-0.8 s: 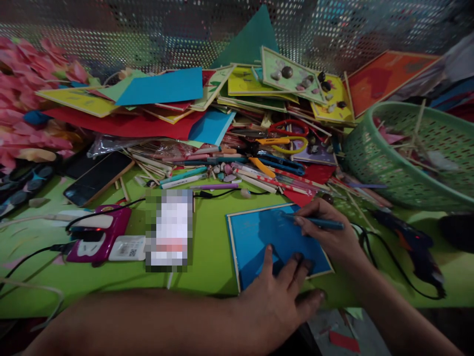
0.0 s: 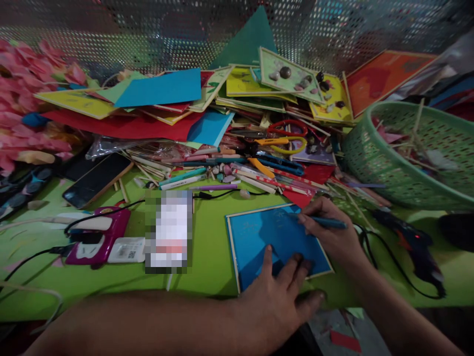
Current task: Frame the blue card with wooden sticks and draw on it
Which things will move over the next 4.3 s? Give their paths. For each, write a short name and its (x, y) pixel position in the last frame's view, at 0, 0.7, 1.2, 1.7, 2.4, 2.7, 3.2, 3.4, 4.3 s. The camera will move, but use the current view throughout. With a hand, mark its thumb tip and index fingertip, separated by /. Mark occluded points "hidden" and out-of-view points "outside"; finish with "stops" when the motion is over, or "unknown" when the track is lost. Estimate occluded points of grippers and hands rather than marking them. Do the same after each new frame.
blue pen: (318, 221) (314, 223) (313, 222) (318, 222) (325, 221) (319, 221) (325, 217) (322, 214) (308, 221)
right hand: (297, 214)/(307, 217) (295, 218)/(304, 221) (294, 218)/(301, 220) (298, 215)/(308, 219) (304, 213)/(313, 216) (298, 214)/(308, 218) (305, 212)/(312, 210) (309, 214)/(312, 208) (293, 218)/(302, 219)

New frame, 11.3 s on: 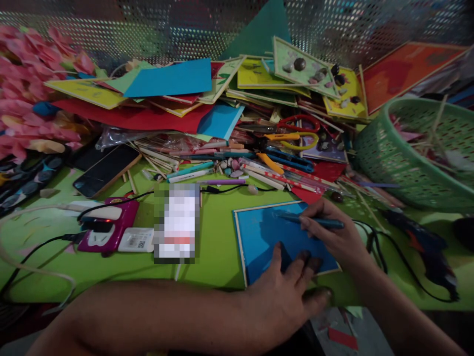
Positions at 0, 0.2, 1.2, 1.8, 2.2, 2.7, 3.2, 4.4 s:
blue pen: (312, 221) (312, 220) (329, 224) (325, 224) (326, 224) (325, 224) (332, 222) (335, 222)
right hand: (298, 217)/(307, 220) (298, 216)/(306, 219) (310, 219)/(318, 223) (307, 221)/(313, 224) (307, 220)/(314, 224) (307, 221)/(314, 225) (312, 216)/(321, 222) (314, 214)/(323, 220)

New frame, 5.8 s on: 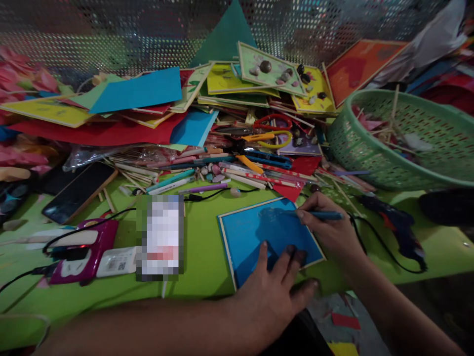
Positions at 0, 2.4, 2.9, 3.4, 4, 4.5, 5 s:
blue pen: (314, 214) (355, 201) (362, 207) (367, 209) (374, 214) (381, 215) (352, 216)
right hand: (296, 210)/(304, 214) (346, 193)/(332, 186) (353, 198)/(339, 190) (360, 200)/(342, 191) (369, 206)/(348, 206) (385, 209)/(362, 203) (348, 204)/(330, 204)

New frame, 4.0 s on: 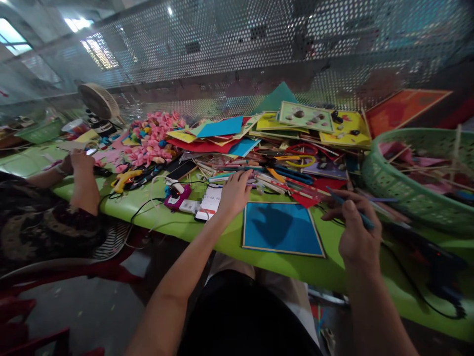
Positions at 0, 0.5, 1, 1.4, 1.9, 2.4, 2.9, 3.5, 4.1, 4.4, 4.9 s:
blue pen: (353, 210) (353, 208) (338, 211) (320, 214) (309, 216) (306, 215) (306, 215) (303, 216) (306, 218) (309, 217) (311, 216)
left hand: (248, 187)/(253, 174) (250, 249)/(260, 245) (246, 249)/(255, 245) (248, 245)/(256, 239) stops
right hand: (345, 201)/(336, 203) (354, 203)/(343, 200) (335, 201)/(324, 202) (305, 210)/(311, 210) (295, 213)/(303, 216) (290, 210)/(301, 216) (290, 211)/(300, 216) (288, 212)/(298, 217) (291, 215)/(300, 219) (294, 214)/(302, 219) (295, 212)/(304, 216)

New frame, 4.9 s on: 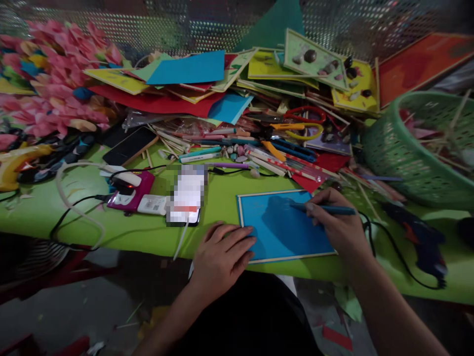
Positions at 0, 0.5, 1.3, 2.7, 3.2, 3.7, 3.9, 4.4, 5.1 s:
blue pen: (323, 208) (321, 208) (363, 203) (364, 197) (367, 198) (352, 202) stops
right hand: (303, 203)/(312, 207) (304, 201)/(312, 206) (350, 192)/(358, 196) (365, 191)/(348, 178) (372, 192)/(348, 177) (359, 195)/(332, 190) (360, 194)/(335, 189) stops

